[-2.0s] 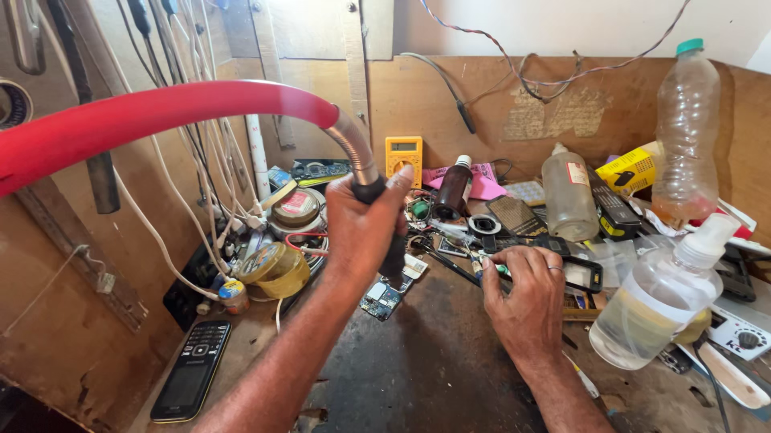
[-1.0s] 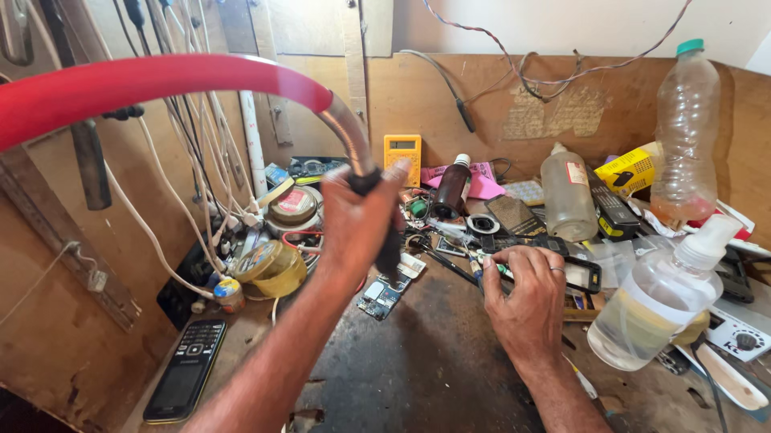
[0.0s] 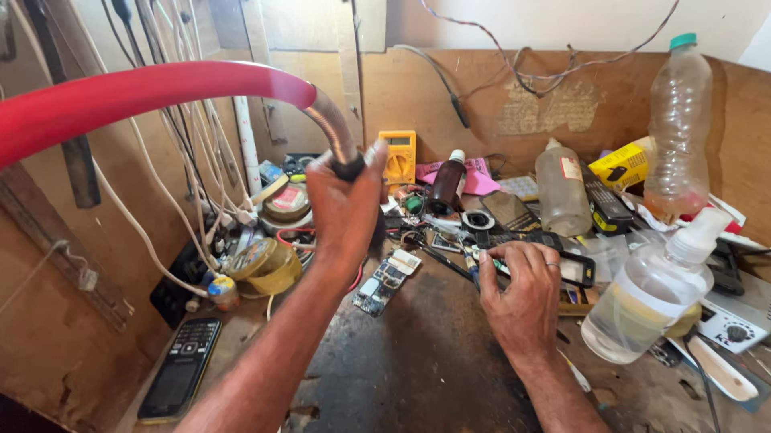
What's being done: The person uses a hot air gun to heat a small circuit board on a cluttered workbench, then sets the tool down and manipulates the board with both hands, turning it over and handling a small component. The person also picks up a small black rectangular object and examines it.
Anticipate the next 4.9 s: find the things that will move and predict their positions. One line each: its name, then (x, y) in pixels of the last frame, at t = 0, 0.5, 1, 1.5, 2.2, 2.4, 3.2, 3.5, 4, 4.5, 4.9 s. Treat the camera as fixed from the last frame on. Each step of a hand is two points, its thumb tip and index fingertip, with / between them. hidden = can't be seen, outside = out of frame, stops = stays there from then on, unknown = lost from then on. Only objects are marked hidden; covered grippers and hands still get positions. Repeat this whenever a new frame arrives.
hot air gun with red hose: (348, 170) (347, 173) (346, 175) (359, 181) (366, 184) (353, 178) (351, 178) (364, 181) (362, 184) (356, 183) (354, 181)
left hand: (387, 145)/(385, 180) (380, 149)/(383, 183) (381, 149)/(380, 186) (395, 158)/(388, 195) (407, 165)/(401, 191) (395, 159)/(391, 191) (396, 156)/(391, 194) (404, 159)/(400, 188) (406, 160)/(399, 193) (400, 162)/(391, 197) (388, 152)/(385, 187)

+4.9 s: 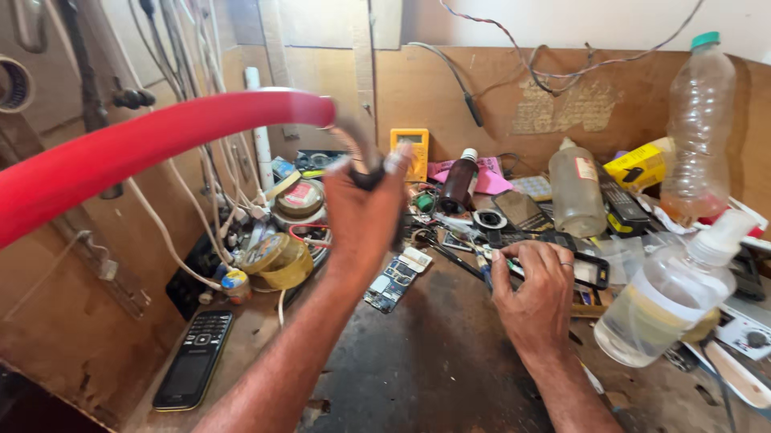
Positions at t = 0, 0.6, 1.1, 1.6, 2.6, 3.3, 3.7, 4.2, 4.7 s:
left hand: (401, 150)/(397, 185) (399, 151)/(395, 191) (396, 150)/(396, 184) (397, 148)/(395, 187) (387, 153)/(387, 190) (396, 151)/(394, 187) (416, 157)/(412, 188) (422, 160)/(413, 195) (417, 164)/(407, 198)

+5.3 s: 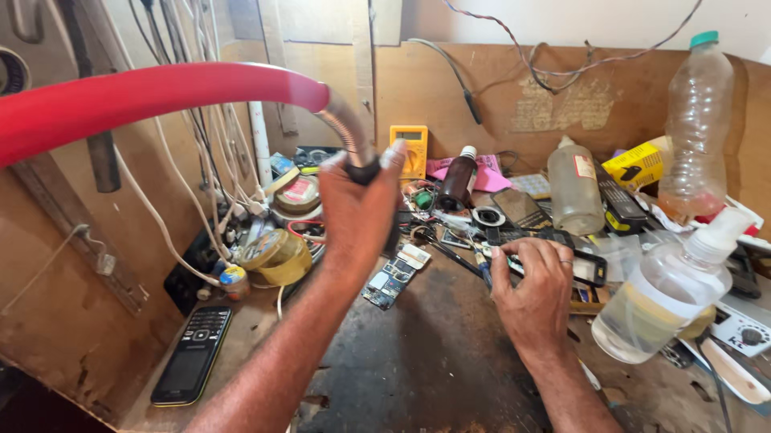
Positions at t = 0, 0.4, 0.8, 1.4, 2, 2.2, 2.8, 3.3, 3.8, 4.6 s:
left hand: (400, 148)/(397, 183) (417, 161)/(410, 193) (394, 148)/(392, 189) (410, 162)/(404, 196) (391, 148)/(386, 189) (401, 156)/(395, 188) (402, 154)/(401, 189) (397, 151)/(397, 187) (390, 144)/(388, 186) (413, 161)/(406, 196)

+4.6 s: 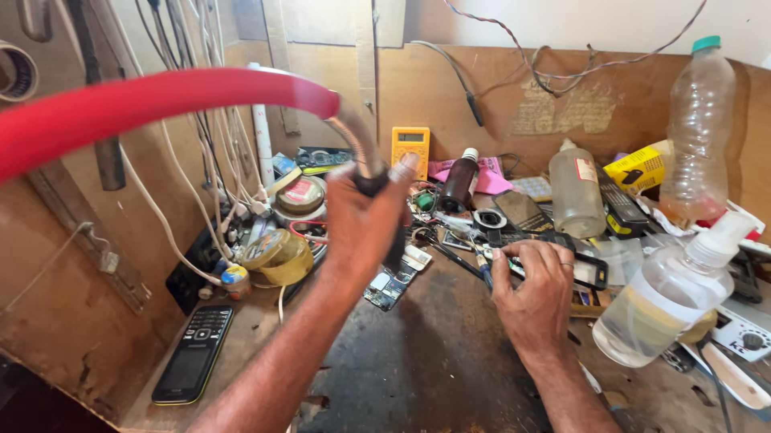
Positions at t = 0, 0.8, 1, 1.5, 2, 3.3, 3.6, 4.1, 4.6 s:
hot air gun with red hose: (371, 183) (377, 185) (372, 184) (380, 187) (373, 184) (386, 185) stops

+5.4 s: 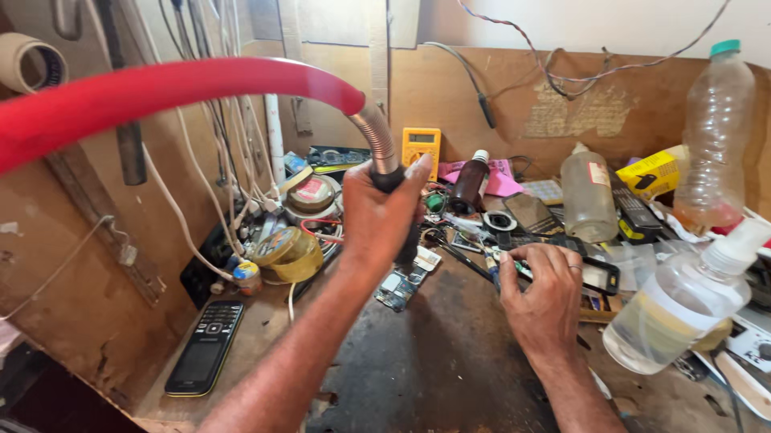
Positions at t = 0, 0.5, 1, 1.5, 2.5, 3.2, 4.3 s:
hot air gun with red hose: (388, 179) (393, 168) (376, 161) (382, 159) (382, 157) (392, 161) (369, 159)
left hand: (427, 159)/(422, 185) (438, 155)/(432, 188) (415, 143)/(413, 175) (417, 143)/(415, 174) (418, 139)/(420, 162) (424, 138)/(422, 167) (407, 143)/(405, 180)

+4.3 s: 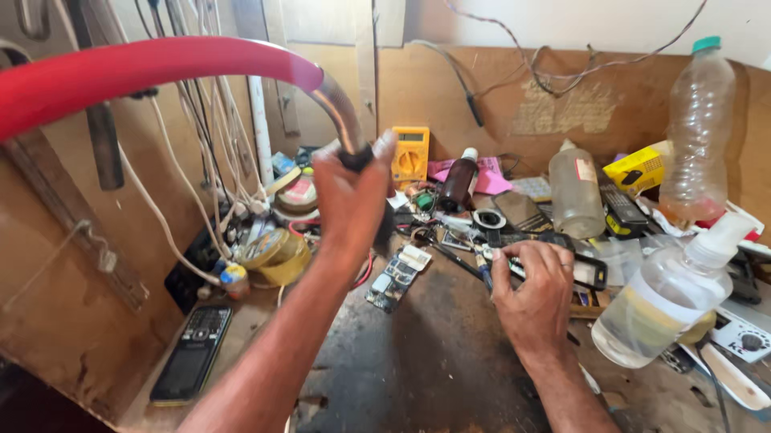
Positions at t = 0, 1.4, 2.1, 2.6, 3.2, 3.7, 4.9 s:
hot air gun with red hose: (357, 159) (375, 175) (384, 169) (387, 168) (362, 157) (374, 151) (394, 153)
left hand: (394, 142)/(393, 179) (413, 150)/(409, 179) (422, 150)/(417, 182) (421, 150)/(418, 177) (396, 130)/(399, 158) (404, 131)/(405, 159) (423, 141)/(418, 166)

